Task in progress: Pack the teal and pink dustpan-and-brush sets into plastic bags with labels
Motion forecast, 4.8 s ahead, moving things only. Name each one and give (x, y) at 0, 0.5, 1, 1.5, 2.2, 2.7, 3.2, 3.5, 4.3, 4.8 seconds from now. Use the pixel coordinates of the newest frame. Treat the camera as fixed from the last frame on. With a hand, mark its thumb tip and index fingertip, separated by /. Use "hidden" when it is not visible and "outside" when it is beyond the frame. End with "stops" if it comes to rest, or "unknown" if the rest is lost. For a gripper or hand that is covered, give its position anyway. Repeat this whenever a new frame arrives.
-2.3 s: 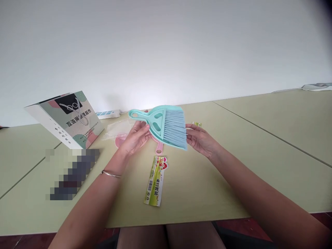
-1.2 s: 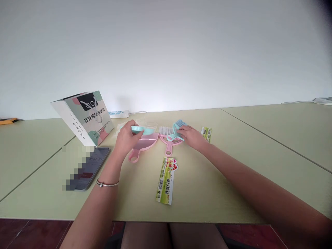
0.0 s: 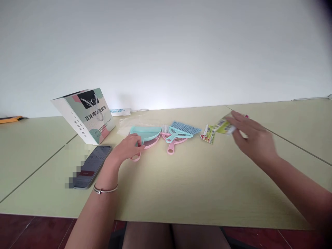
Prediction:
teal dustpan: (145, 133) (139, 121) (166, 157) (172, 145) (169, 158) (169, 158) (171, 159) (166, 158) (170, 155) (172, 156)
teal hand brush: (181, 131) (181, 131) (181, 131) (181, 131) (181, 130) (181, 130) (225, 111) (171, 158) (174, 152) (174, 151)
large printed label card: (224, 126) (206, 141) (210, 141) stops
left hand: (144, 146)/(138, 149) (118, 119)/(112, 114) (151, 129)/(149, 117) (160, 148)/(160, 135) (161, 143)/(161, 136) (161, 144)/(162, 136) (161, 143)/(163, 136) (159, 136)/(165, 137) (168, 150)/(168, 136) (167, 148)/(166, 135)
right hand: (234, 128)/(224, 118) (212, 135)/(201, 127) (176, 147)/(172, 142) (184, 140)/(182, 137) (185, 138)/(181, 132) (195, 130)/(189, 129) (229, 113)/(227, 116) (181, 145)/(176, 146) (182, 142)/(178, 139) (184, 139)/(179, 135)

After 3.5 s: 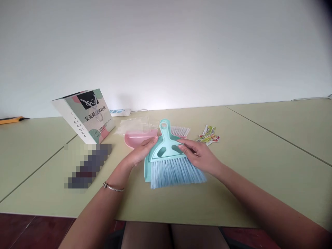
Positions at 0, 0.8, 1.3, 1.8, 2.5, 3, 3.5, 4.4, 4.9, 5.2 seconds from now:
teal dustpan: (165, 158) (168, 155) (170, 155) (173, 163) (166, 165) (163, 154) stops
teal hand brush: (170, 158) (173, 151) (172, 150) (170, 156) (164, 158) (161, 148) stops
large printed label card: (209, 140) (209, 140) (209, 140) (209, 140) (209, 140) (201, 144) (199, 144) (201, 133) (163, 168) (165, 159)
left hand: (157, 136)/(164, 137) (167, 149)/(167, 136) (166, 147)/(166, 135) (166, 144)/(168, 141) (163, 140)/(164, 145) (158, 136)/(157, 138) (159, 138)/(158, 138) (159, 138)/(159, 138) (163, 140)/(162, 141) (161, 138)/(160, 139)
right hand: (180, 145)/(175, 146) (180, 142)/(176, 139) (182, 139)/(178, 135) (178, 142)/(175, 148) (173, 145)/(174, 155) (200, 146)/(195, 140) (197, 147)/(198, 148) (217, 126)/(200, 129) (174, 161)/(173, 155) (177, 148)/(178, 141)

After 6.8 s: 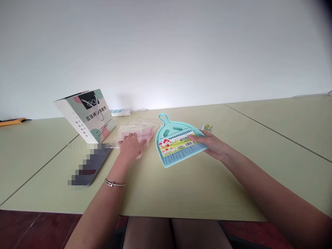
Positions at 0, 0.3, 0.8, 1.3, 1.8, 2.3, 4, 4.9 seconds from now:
teal dustpan: (178, 142) (177, 145) (174, 156) (174, 144) (176, 146) (177, 138) (173, 137) (182, 186)
teal hand brush: (177, 137) (175, 141) (171, 150) (172, 138) (174, 140) (176, 133) (173, 134) (178, 175)
large printed label card: (179, 144) (176, 148) (175, 158) (175, 146) (174, 146) (177, 137) (176, 138) (180, 184)
clear plastic bag: (135, 135) (133, 135) (134, 125) (156, 114) (165, 125) (171, 127) (172, 131) (182, 186)
left hand: (143, 139)/(138, 139) (134, 143)/(133, 142) (144, 130)/(145, 131) (153, 134)/(157, 134) (164, 141)/(168, 140) (161, 137)/(153, 129) (164, 154)/(158, 148) unknown
right hand: (187, 137)/(186, 135) (185, 140)/(185, 138) (182, 146)/(180, 142) (184, 139)/(183, 137) (182, 140)/(182, 138) (185, 135)/(188, 133) (185, 135)/(189, 137) (214, 193)/(194, 187)

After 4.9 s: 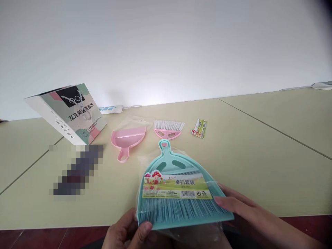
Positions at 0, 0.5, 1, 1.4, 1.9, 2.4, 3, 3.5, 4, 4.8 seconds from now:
teal dustpan: (177, 188) (177, 188) (177, 187) (177, 187) (175, 181) (165, 196) (166, 179) (165, 178) (163, 168) (163, 136)
teal hand brush: (174, 176) (174, 177) (174, 178) (173, 179) (172, 172) (162, 186) (164, 171) (164, 169) (161, 160) (162, 133)
large printed label card: (175, 186) (175, 187) (176, 188) (176, 189) (174, 180) (165, 197) (166, 179) (166, 180) (163, 168) (170, 136)
clear plastic bag: (177, 190) (181, 194) (183, 196) (179, 194) (175, 185) (165, 196) (166, 180) (166, 179) (165, 175) (165, 137)

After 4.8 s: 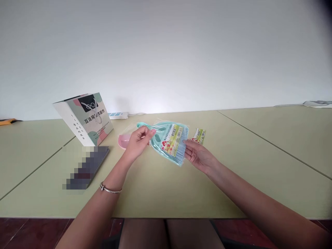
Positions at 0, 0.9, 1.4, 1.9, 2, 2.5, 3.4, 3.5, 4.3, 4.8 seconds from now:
teal dustpan: (166, 140) (165, 153) (203, 130) (227, 109) (196, 122) (169, 149) (134, 128) (134, 129) (160, 163) (160, 153)
teal hand brush: (165, 138) (165, 153) (201, 127) (222, 105) (194, 120) (172, 148) (177, 134) (177, 139) (184, 140) (184, 140)
large printed label card: (172, 140) (176, 156) (203, 133) (218, 149) stops
clear plastic bag: (167, 142) (165, 156) (133, 130) (128, 138) stops
left hand: (151, 128)/(146, 135) (151, 135)/(149, 141) (114, 133)/(113, 134) (128, 127)/(122, 119) (143, 132)/(142, 122) (156, 146)/(157, 136) (129, 128)/(121, 126) (130, 129)/(122, 127) (152, 136)/(154, 135) (152, 140)/(153, 137)
right hand: (182, 142)/(183, 140) (179, 150)/(181, 147) (211, 134)/(220, 132) (230, 123)/(246, 122) (213, 126)/(222, 122) (180, 142)/(178, 134) (177, 141)/(172, 139) (177, 142)/(172, 141) (169, 143)/(170, 150) (176, 139)/(178, 147)

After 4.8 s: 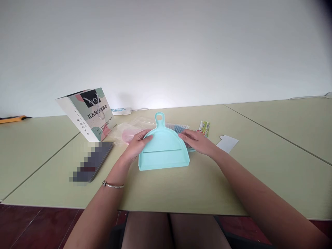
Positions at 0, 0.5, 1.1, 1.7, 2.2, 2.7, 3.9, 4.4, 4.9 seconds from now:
teal dustpan: (163, 149) (164, 153) (165, 157) (163, 153) (169, 154) (164, 164) (162, 140) stops
teal hand brush: (182, 131) (191, 127) (202, 122) (174, 147) (167, 149) (162, 158) (161, 135) stops
large printed label card: (227, 145) (227, 145) (227, 145) (227, 145) (227, 145) (227, 145) (224, 146) (221, 145) (178, 142)
left hand: (155, 135)/(156, 132) (156, 136)/(158, 132) (156, 136)/(158, 132) (158, 135)/(162, 133) (164, 141)/(165, 139) (164, 142)/(162, 150) (152, 131)/(151, 132) stops

